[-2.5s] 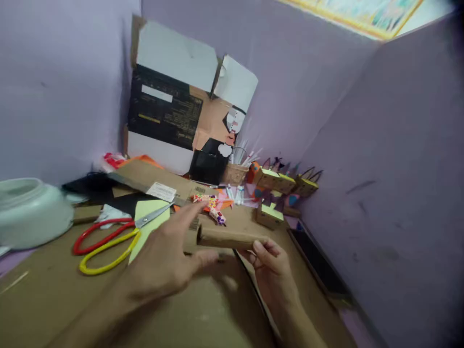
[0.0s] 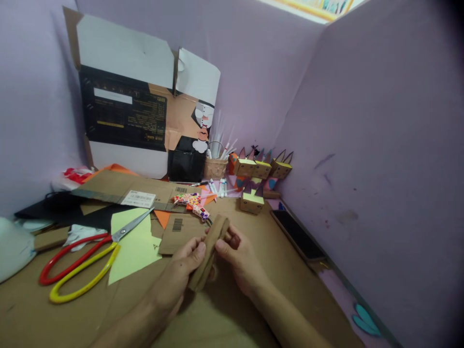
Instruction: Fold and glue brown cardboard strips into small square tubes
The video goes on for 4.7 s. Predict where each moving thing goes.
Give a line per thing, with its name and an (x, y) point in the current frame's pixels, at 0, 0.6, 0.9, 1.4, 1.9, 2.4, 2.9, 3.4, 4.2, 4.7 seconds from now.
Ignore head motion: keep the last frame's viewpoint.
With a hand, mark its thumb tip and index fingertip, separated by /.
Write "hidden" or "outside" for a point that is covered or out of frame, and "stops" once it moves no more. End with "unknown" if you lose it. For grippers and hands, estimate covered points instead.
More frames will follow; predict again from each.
brown cardboard tube: (209, 252) (208, 249) (207, 246) (208, 245) (212, 237) (212, 237) (217, 243) (216, 248) (218, 251) (206, 248)
left hand: (212, 242)/(215, 244) (209, 238)/(212, 232) (209, 236)/(211, 228) (208, 236)/(209, 225) (216, 260)/(208, 241) (215, 262)/(208, 244) (221, 270)/(216, 251) (222, 268)/(222, 257) (217, 277)/(220, 272) (191, 267)/(200, 264)
right hand: (216, 244)/(213, 224) (210, 249)/(207, 224) (207, 254)/(202, 229) (207, 253)/(205, 228) (210, 249)/(211, 227) (211, 249)/(210, 229) (222, 234)/(219, 226) (219, 237)/(217, 227) (230, 225)/(228, 221) (221, 250)/(215, 239)

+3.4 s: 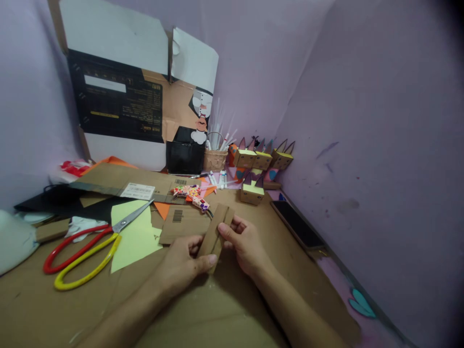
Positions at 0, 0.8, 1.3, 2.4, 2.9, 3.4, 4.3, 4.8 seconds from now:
brown cardboard tube: (215, 237) (217, 240) (205, 238) (209, 226) (186, 212) (203, 224) (207, 229) (205, 234)
left hand: (221, 256)/(221, 246) (216, 265)/(219, 260) (190, 255)/(199, 252) (191, 226)/(192, 226) (174, 210)/(169, 218) (186, 221)/(184, 228) (192, 220)/(197, 234) (198, 249)/(197, 211)
right hand: (217, 226)/(216, 217) (229, 215)/(227, 211) (219, 239)/(214, 229) (220, 230)/(219, 222) (240, 213)/(241, 227) (220, 227)/(217, 218) (227, 222)/(213, 231) (219, 225)/(216, 239)

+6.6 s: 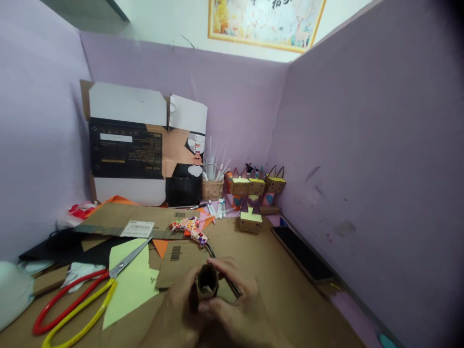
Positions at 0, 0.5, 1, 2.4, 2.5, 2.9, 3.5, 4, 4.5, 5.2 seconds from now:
brown cardboard tube: (207, 285) (202, 279) (197, 273) (180, 263) (179, 262) (196, 266) (205, 333) (214, 345) outside outside
right hand: (203, 306)/(206, 260) (229, 260)/(230, 243) (238, 248)/(233, 263) (216, 271)/(216, 267) (212, 273)/(212, 269) (223, 263)/(225, 271) (213, 306)/(216, 309) (212, 313)/(216, 314) (210, 316)/(221, 318) (210, 313)/(219, 312)

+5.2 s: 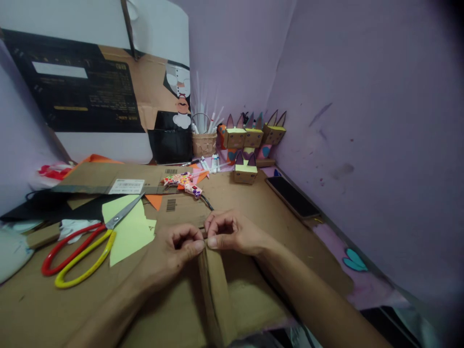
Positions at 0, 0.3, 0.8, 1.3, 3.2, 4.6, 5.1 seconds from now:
brown cardboard tube: (215, 290) (212, 243) (201, 219) (197, 225) (200, 220) (195, 220) (196, 211)
left hand: (206, 243)/(201, 250) (189, 220)/(181, 230) (185, 216)/(178, 217) (197, 221)/(188, 215) unknown
right hand: (205, 248)/(214, 247) (209, 212)/(205, 199) (201, 225)/(203, 212) (198, 238)/(200, 208) (208, 219)/(205, 215) (219, 203)/(210, 218) (221, 196)/(209, 210)

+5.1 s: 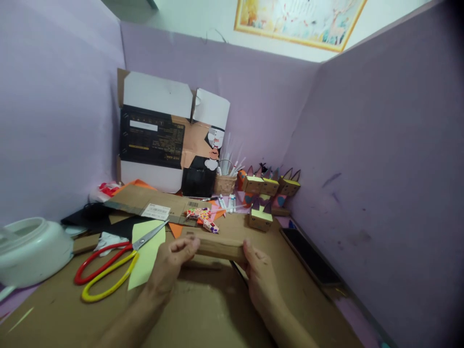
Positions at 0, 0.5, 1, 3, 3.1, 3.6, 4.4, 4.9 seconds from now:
brown cardboard tube: (220, 248) (215, 248) (223, 245) (181, 228) (183, 232) (185, 234) (193, 230) (200, 225)
flat cardboard piece with barcode: (201, 260) (201, 260) (201, 260) (201, 260) (201, 260) (201, 260) (197, 254) (200, 277)
left hand: (199, 239)/(197, 248) (201, 240)/(201, 244) (181, 227)/(182, 236) (180, 236)/(173, 224) (186, 245)/(176, 227) (126, 209)/(127, 208) (192, 243)/(206, 227) (199, 232)/(209, 214)
right hand: (244, 240)/(229, 249) (237, 244)/(235, 258) (247, 240)/(241, 248) (263, 234)/(268, 228) (255, 236)/(262, 229) (246, 240)/(251, 233) (203, 272)/(205, 263) unknown

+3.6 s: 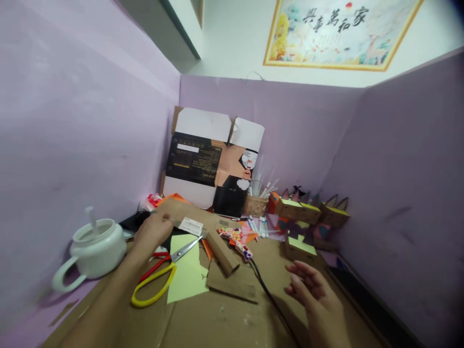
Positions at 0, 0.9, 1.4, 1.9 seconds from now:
brown cardboard tube: (222, 252) (228, 250) (235, 246) (235, 247)
flat cardboard piece with barcode: (233, 279) (232, 278) (239, 306) outside
left hand: (171, 219)/(170, 218) (226, 264)/(241, 249) (233, 253)/(243, 235) outside
right hand: (292, 273)/(294, 265) (239, 301)/(240, 290) unknown

